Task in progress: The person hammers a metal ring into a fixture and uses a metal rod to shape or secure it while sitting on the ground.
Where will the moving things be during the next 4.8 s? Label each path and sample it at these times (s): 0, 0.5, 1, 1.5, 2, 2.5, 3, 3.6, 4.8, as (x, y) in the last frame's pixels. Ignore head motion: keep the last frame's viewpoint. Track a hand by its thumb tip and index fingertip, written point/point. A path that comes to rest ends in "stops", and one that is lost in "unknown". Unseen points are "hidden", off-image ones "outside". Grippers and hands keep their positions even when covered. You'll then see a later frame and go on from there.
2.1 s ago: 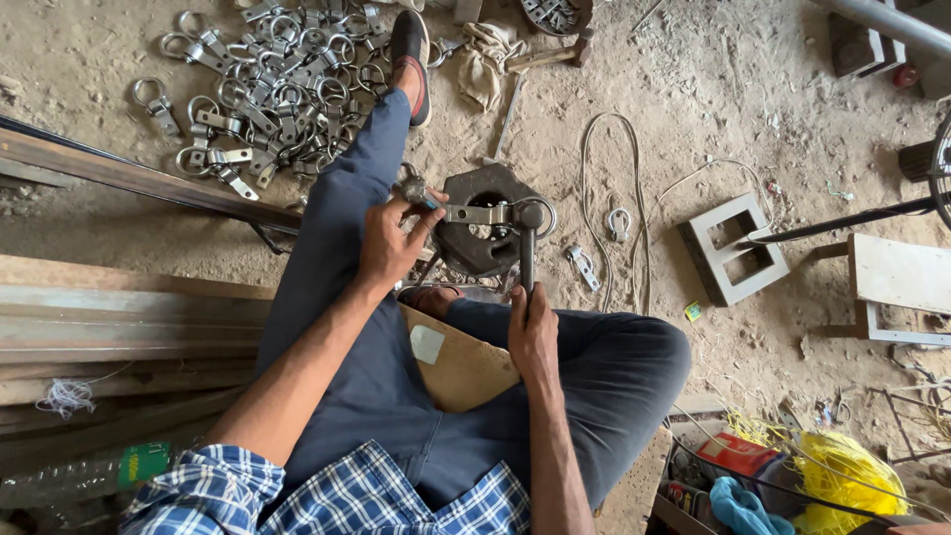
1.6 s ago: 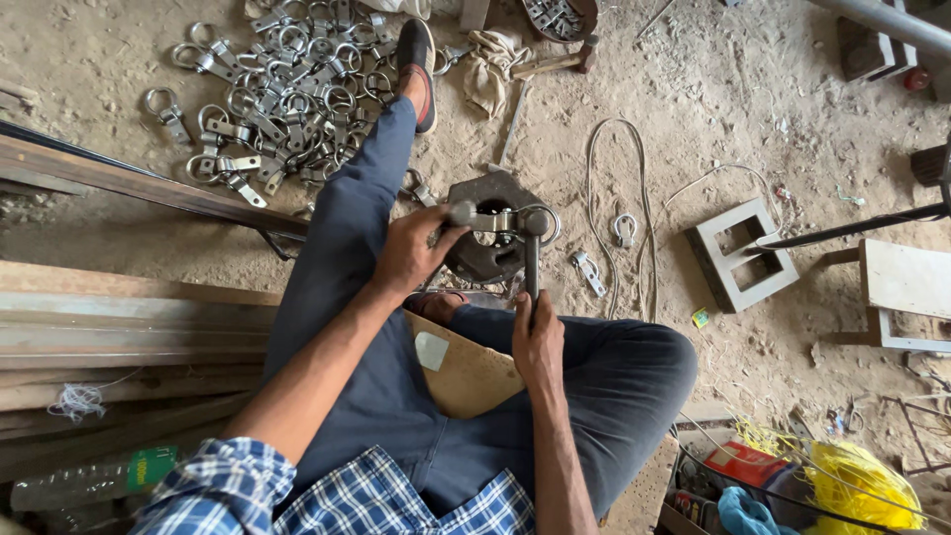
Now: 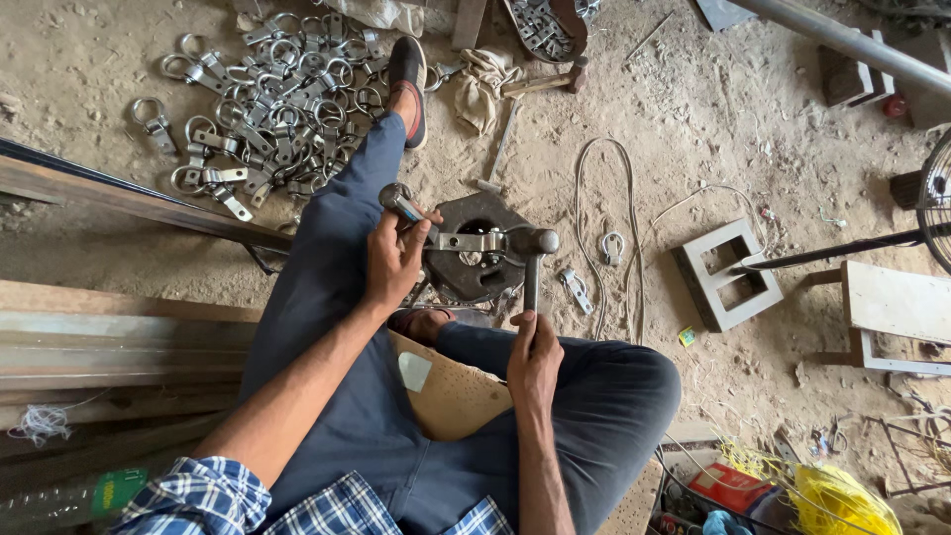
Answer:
metal-handled hammer: (530, 269) (529, 271) (529, 271) (530, 271) (530, 273) (530, 272) (529, 271) (529, 272) (494, 262)
bolt-headed metal rod: (403, 205) (406, 203) (377, 192) (379, 203) (380, 200) (377, 195) (381, 196) (402, 205) (430, 219)
left hand: (426, 221)/(425, 214) (430, 218)/(426, 213) (399, 208)/(398, 195) (392, 230)/(390, 200) (390, 207)/(396, 194) (391, 205)/(393, 192) (402, 208)/(401, 196) (424, 219)/(425, 211) (440, 233)/(435, 229)
right hand: (529, 313)/(514, 324) (526, 313)/(517, 324) (525, 314)/(516, 324) (525, 314)/(516, 326) (525, 315)/(515, 327) (525, 314)/(515, 327) (526, 314)/(516, 326) (525, 314)/(515, 325) (498, 315)/(490, 325)

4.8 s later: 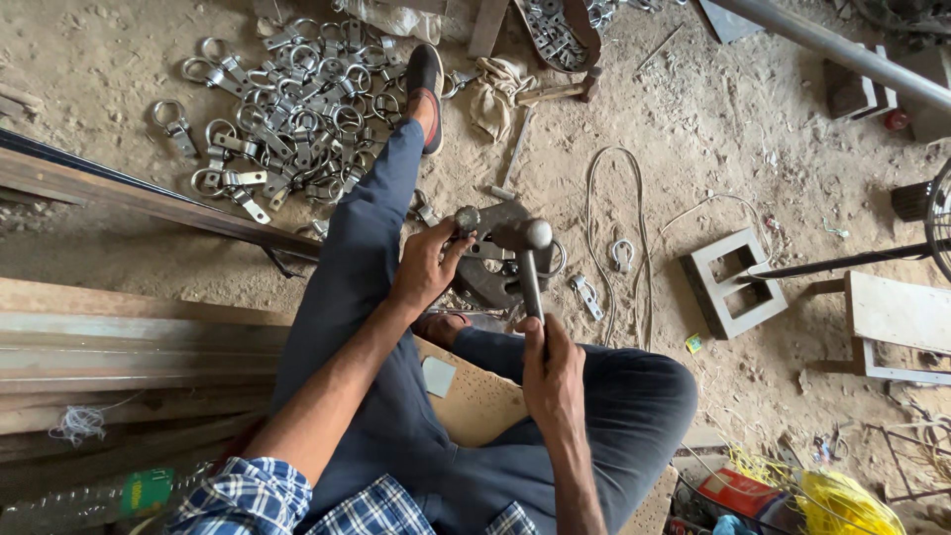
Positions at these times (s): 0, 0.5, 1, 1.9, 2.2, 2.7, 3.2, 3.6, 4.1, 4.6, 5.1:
metal-handled hammer: (529, 267) (511, 242) (504, 246) (508, 243) (505, 243) (752, 291) (563, 280) (578, 307) (586, 307) (552, 284) (533, 289)
bolt-headed metal rod: (462, 224) (465, 225) (465, 226) (465, 225) (463, 225) (463, 229) (436, 212) (442, 230) (451, 237) (467, 240) (461, 231)
metal ring with strap bracket: (508, 251) (505, 250) (504, 251) (501, 252) (499, 252) (505, 254) (505, 247) (517, 243) (519, 241) (508, 249) (518, 230)
left hand: (472, 238)/(466, 234) (471, 239)/(463, 233) (471, 238)/(465, 231) (471, 238)/(466, 231) (471, 238)/(465, 229) (466, 240)/(465, 233) (454, 221)/(452, 215) (460, 239)/(458, 231) (467, 243)/(465, 234) stops
right hand: (534, 320)/(524, 329) (517, 295)/(513, 300) (512, 303)/(517, 300) (511, 298)/(513, 309) (510, 297)/(511, 302) (611, 309)/(603, 310) (562, 336)/(542, 353) (576, 351)/(549, 365) (580, 351)/(553, 364) (544, 335)/(544, 341) (525, 351)/(535, 361)

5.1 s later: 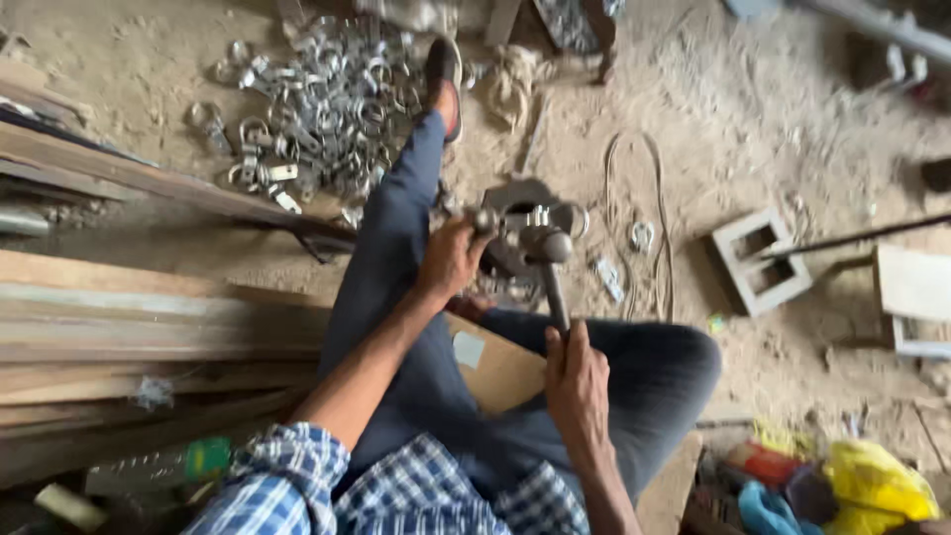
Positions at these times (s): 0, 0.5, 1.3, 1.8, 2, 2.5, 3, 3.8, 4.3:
metal-handled hammer: (551, 276) (592, 251) (583, 241) (577, 248) (578, 251) (585, 256) (548, 291) stops
bolt-headed metal rod: (480, 223) (464, 222) (458, 208) (461, 210) (471, 212) stops
right hand: (545, 336)/(554, 345) (579, 294)/(570, 309) (552, 271)/(552, 273) (552, 273)/(553, 279) (550, 274)/(553, 276) (550, 274)/(559, 291) (553, 273)/(532, 301) stops

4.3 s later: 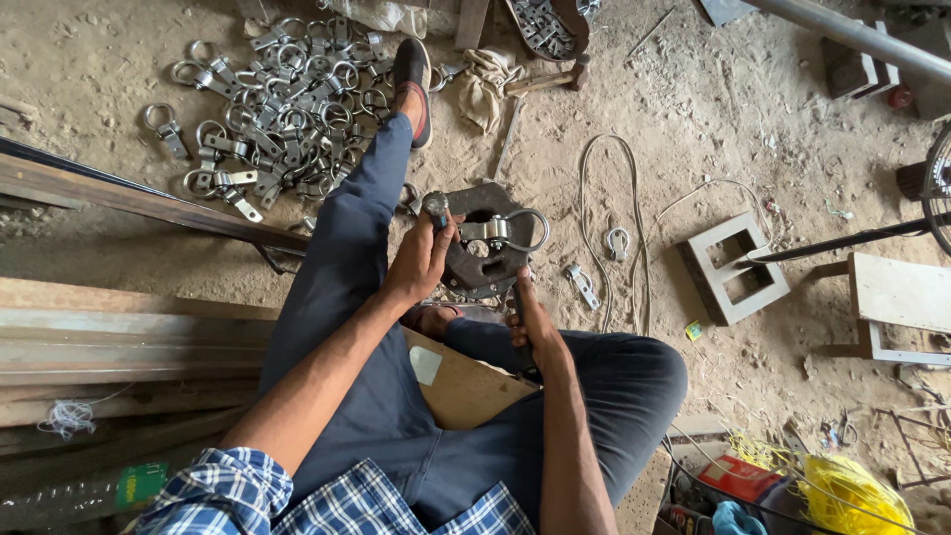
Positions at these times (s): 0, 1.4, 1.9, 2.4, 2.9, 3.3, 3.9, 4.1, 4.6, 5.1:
bolt-headed metal rod: (438, 211) (437, 210) (441, 209) (426, 203) (401, 208) (427, 203) stops
left hand: (451, 224)/(452, 224) (451, 224)/(452, 224) (455, 223)/(453, 224) (449, 218)/(445, 216) (425, 216)/(425, 220) (455, 218)/(453, 218) stops

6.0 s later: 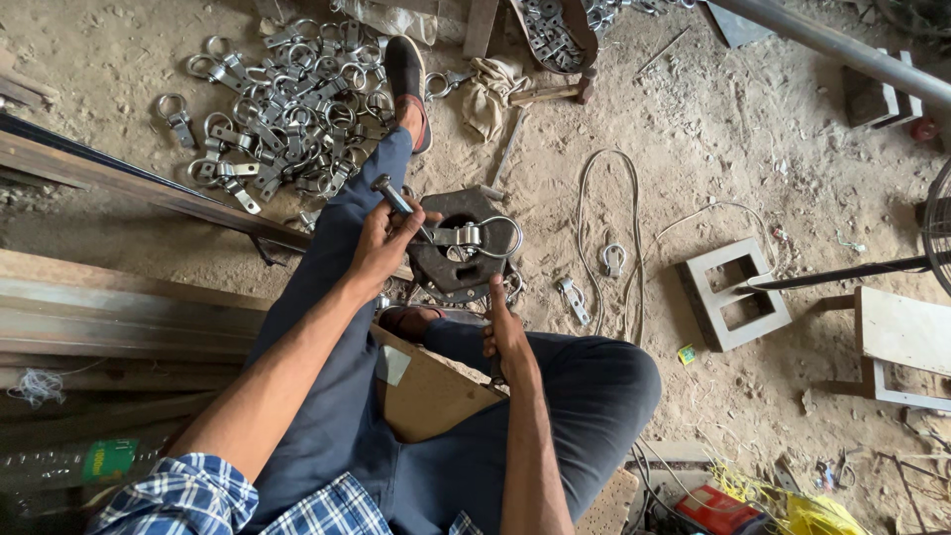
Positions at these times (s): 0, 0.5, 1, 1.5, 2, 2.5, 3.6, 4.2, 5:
bolt-headed metal rod: (395, 198) (395, 197) (392, 197) (391, 196) (356, 192) (346, 192) (358, 199) stops
left hand: (421, 213)/(422, 217) (420, 213)/(422, 217) (420, 213)/(421, 217) (418, 212)/(419, 215) (369, 195)/(380, 197) (358, 191)/(368, 194) (373, 218)/(371, 197) (360, 223)/(372, 198) (362, 224)/(371, 198)

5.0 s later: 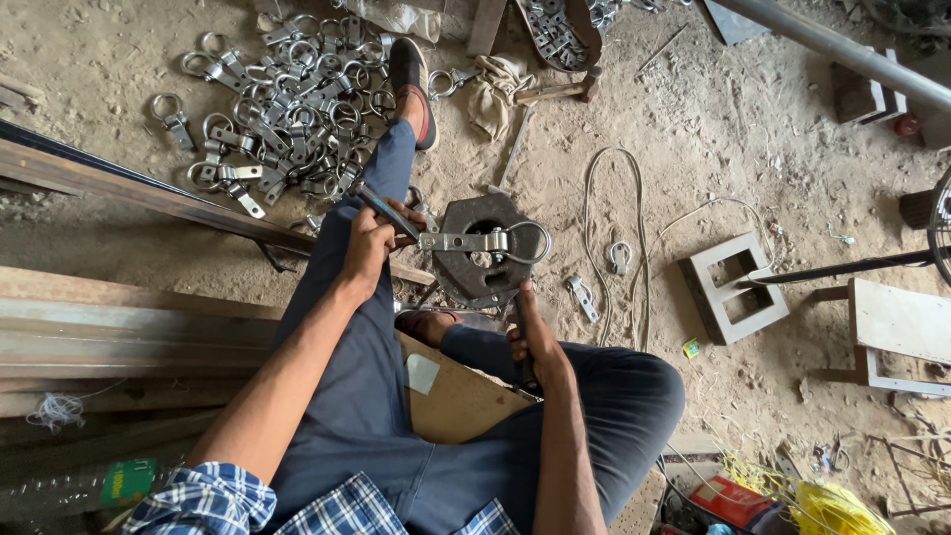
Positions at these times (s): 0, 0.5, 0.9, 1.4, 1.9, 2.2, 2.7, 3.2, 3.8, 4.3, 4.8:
metal-handled hammer: (520, 314) (520, 314) (519, 312) (521, 314) (524, 310) (522, 310) (568, 283) (543, 247) (528, 321) (526, 331) (513, 300)
bolt-headed metal rod: (388, 211) (387, 211) (383, 207) (392, 215) (410, 219) (424, 217) (442, 218) (444, 224) (398, 204) (410, 213) (436, 208)
left hand: (391, 235)/(400, 209) (391, 236)/(401, 210) (391, 209)/(400, 204) (412, 221)/(415, 215) (432, 228)/(431, 223) (444, 227)/(442, 220) (450, 231)/(442, 224) (448, 233)/(442, 230) (421, 214)/(423, 209) (430, 226)/(430, 218) (448, 224)/(440, 215)
right hand: (531, 286)/(510, 310) (530, 285)/(509, 322) (529, 285)/(508, 312) (529, 284)/(511, 320) (532, 282)/(512, 319) (530, 282)/(509, 318) (548, 328)/(537, 337) (495, 296)/(506, 284) (528, 382)/(502, 388) (530, 383)/(504, 394) (516, 362)/(508, 365)

